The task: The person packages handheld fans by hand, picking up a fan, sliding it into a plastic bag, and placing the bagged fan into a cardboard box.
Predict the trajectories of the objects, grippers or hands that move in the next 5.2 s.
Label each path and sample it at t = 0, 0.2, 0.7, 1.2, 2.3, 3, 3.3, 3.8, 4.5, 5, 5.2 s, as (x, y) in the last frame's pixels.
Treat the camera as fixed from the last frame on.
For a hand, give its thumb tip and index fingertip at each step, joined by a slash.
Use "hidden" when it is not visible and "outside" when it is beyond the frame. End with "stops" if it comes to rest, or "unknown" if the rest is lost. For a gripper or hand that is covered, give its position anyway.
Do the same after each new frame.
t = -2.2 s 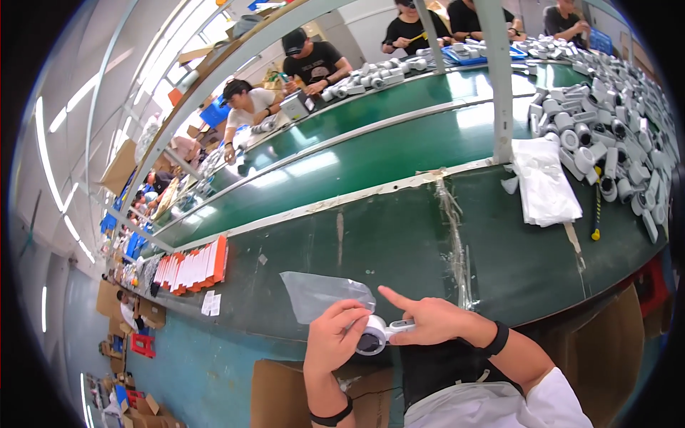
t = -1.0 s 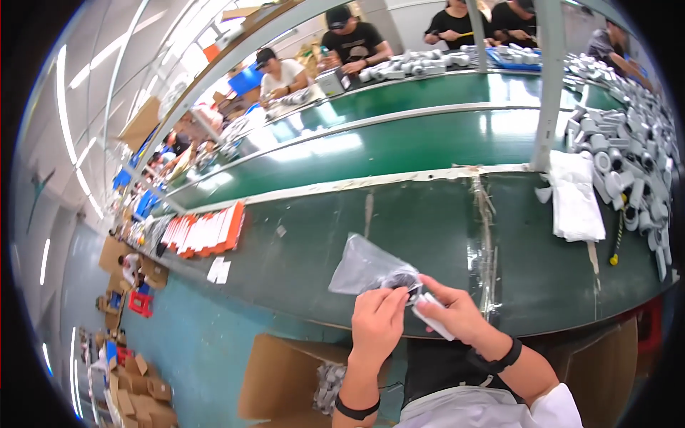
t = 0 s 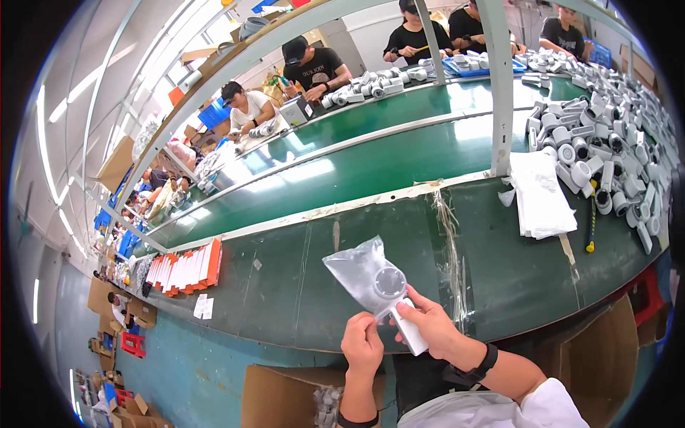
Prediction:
white handheld fan: (399, 304) (399, 301) (396, 303) (367, 323) (352, 319) (360, 321) (362, 321) (359, 322) (343, 339) stops
clear plastic bag: (366, 277) (363, 275) (387, 291) (367, 312) (345, 316) (355, 315) (357, 316) (354, 314) (341, 338) stops
left hand: (373, 319)/(370, 320) (388, 329)/(384, 329) (361, 339)/(356, 324) (350, 318)/(368, 302) (345, 322)/(352, 307) (353, 325)/(364, 310) (352, 323)/(364, 310) (352, 329)/(369, 319) (351, 350)/(358, 320) (349, 342)/(364, 325) (348, 342)/(363, 326)
right hand: (399, 308)/(401, 287) (402, 304)/(403, 283) (399, 315)/(403, 298) (415, 308)/(414, 305) (397, 354)/(400, 348) (385, 344)/(387, 330) (392, 335)/(394, 330) (389, 346)/(391, 349) (391, 362)/(394, 336) (390, 365)/(394, 341) (388, 368)/(395, 339)

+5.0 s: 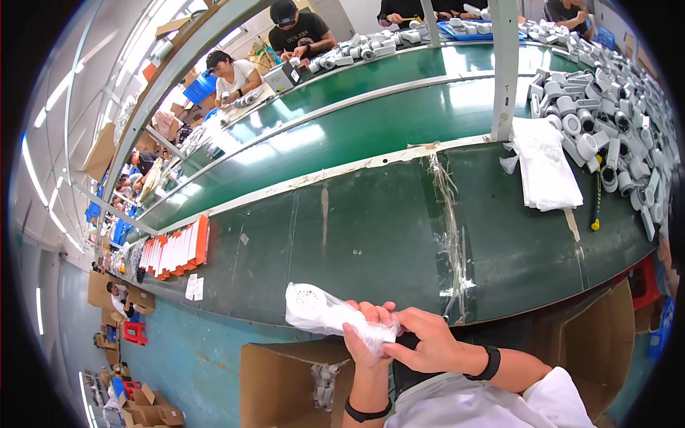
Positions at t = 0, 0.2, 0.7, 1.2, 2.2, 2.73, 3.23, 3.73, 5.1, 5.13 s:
white handheld fan: (337, 318) (336, 316) (346, 306) (345, 306) (334, 387) (339, 386) hidden hidden hidden hidden
clear plastic bag: (335, 316) (334, 314) (342, 303) (343, 304) (334, 387) (339, 386) hidden hidden hidden hidden
white handheld fan: hidden hidden (637, 241) (637, 241) (637, 241) (637, 241) (637, 241) (633, 243) (610, 286) (606, 287)
left hand: (339, 324)/(355, 304) (339, 323)/(355, 305) (356, 308)/(367, 297) (348, 310)/(345, 295) (347, 387)/(340, 383) (344, 379)/(336, 379) (310, 337)/(307, 332) (370, 291)/(368, 285) (533, 187)/(531, 185) (532, 188)/(530, 186)
right hand: (384, 348)/(389, 321) (383, 351)/(389, 319) (394, 336)/(393, 319) (407, 330)/(407, 325) (421, 325)/(424, 318) (424, 326)/(428, 316) (403, 333)/(405, 326) (631, 256)/(637, 242) (603, 304)/(614, 283) (599, 307)/(611, 285)

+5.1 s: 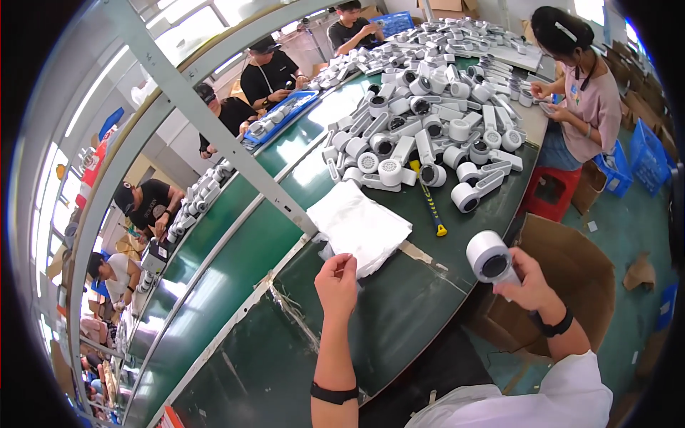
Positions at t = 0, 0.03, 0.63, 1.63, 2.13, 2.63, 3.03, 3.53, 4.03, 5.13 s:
white handheld fan: (496, 264) (492, 269) (368, 334) (341, 342) (370, 387) (353, 356) (339, 348) (331, 346) (306, 371) (286, 414)
clear plastic bag: (359, 238) (358, 240) (369, 318) (314, 383) (325, 357) (313, 342) (295, 361) (303, 350) (290, 375) (279, 423)
left hand: (352, 260)/(351, 258) (351, 262)/(350, 260) (356, 358)/(351, 355) (310, 387)/(307, 379) (320, 366)/(317, 353) (328, 366)/(321, 357) (350, 364)/(344, 361) (335, 384)/(325, 377) (308, 372)/(312, 361) (290, 422)/(284, 414)
right hand: (496, 288)/(496, 260) (493, 294)/(493, 266) (363, 370)/(371, 330) (334, 373)/(334, 346) (389, 398)/(358, 338) (363, 371)/(349, 339) (355, 366)/(337, 328) (332, 359)/(324, 333) (316, 367)/(309, 366) (328, 412)/(331, 412)

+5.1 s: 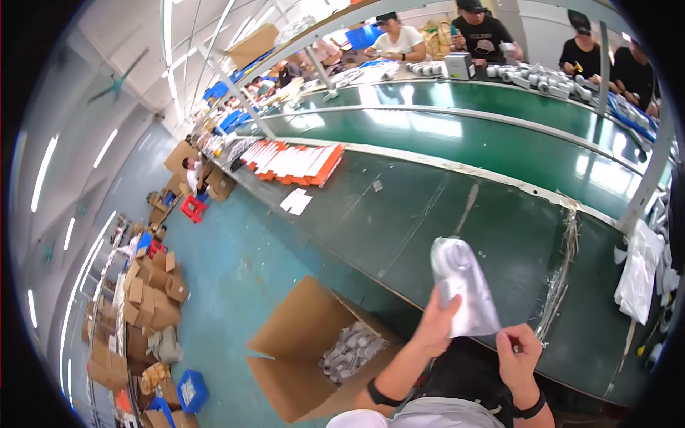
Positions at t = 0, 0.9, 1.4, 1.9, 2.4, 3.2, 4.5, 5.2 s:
white handheld fan: (460, 285) (339, 365) (344, 360) hidden hidden hidden hidden hidden
clear plastic bag: (464, 289) (339, 362) (343, 356) (411, 332) hidden hidden hidden hidden
white handheld fan: hidden hidden hidden hidden hidden hidden (609, 392) (577, 338)
clear plastic bag: hidden hidden hidden hidden hidden (639, 273) (608, 280) (527, 308)
left hand: (458, 295)/(455, 282) (349, 370)/(345, 366) (351, 362)/(347, 354) (360, 297)/(357, 288) (456, 285)/(454, 275) (617, 297)/(621, 291) (597, 268)/(597, 267) (510, 282)/(514, 278)
right hand: (500, 334)/(503, 337) (490, 339)/(491, 342) (486, 339)/(488, 343) (471, 341)/(475, 346) unknown

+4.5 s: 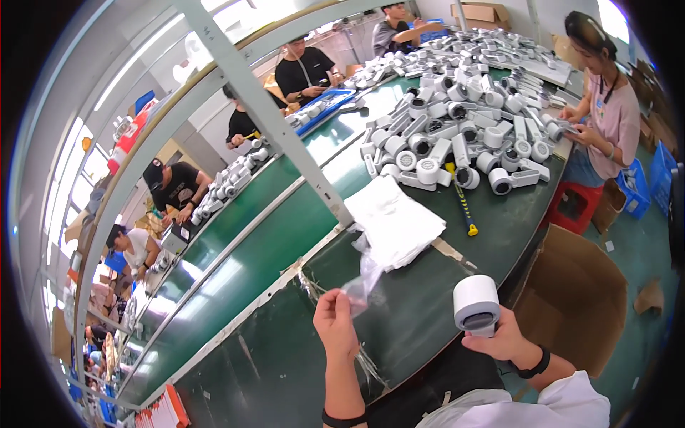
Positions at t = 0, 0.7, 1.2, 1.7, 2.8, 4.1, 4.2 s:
white handheld fan: (478, 310) (382, 350) (349, 352) (353, 364) (355, 356) (356, 406) (355, 406)
clear plastic bag: (363, 281) (335, 374) (333, 373) (323, 377) (348, 374) (308, 393) (305, 394)
left hand: (341, 293)/(343, 291) (304, 378)/(303, 374) (337, 385)/(335, 381) (338, 388)/(332, 384) (339, 378)/(334, 373) (328, 392)/(332, 385) (328, 392)/(332, 385)
right hand: (464, 344)/(465, 314) (380, 378)/(384, 356) (352, 386)/(351, 361) (353, 392)/(354, 369) (358, 388)/(364, 366) (378, 401)/(353, 380) (376, 401)/(353, 380)

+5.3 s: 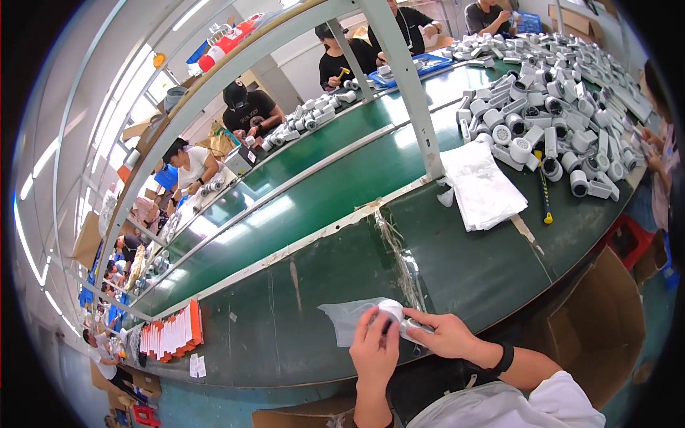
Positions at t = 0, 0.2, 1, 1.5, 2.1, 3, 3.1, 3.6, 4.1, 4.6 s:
white handheld fan: (400, 321) (399, 319) (407, 303) (410, 299) (393, 313) (361, 334) (362, 330) (351, 327) (351, 334) (275, 415)
clear plastic bag: (352, 319) (356, 320) (389, 281) (391, 279) (384, 305) (363, 324) (364, 322) (346, 324) (348, 329) (271, 416)
left hand: (393, 324)/(383, 314) (394, 323)/(379, 312) (407, 336)/(390, 326) (406, 330)/(402, 326) (380, 325)/(377, 314) (354, 330)/(359, 315) (355, 328)/(357, 313) (360, 329)/(339, 317) (347, 332)/(343, 317) (286, 421)/(264, 414)
right hand: (411, 331)/(407, 310) (410, 332)/(406, 309) (417, 304)/(409, 299) (421, 296)/(413, 295) (417, 303)/(413, 303) (412, 322)/(413, 318) (415, 323)/(417, 319) (385, 347)/(394, 337) (394, 356)/(395, 352) (416, 337)/(416, 335)

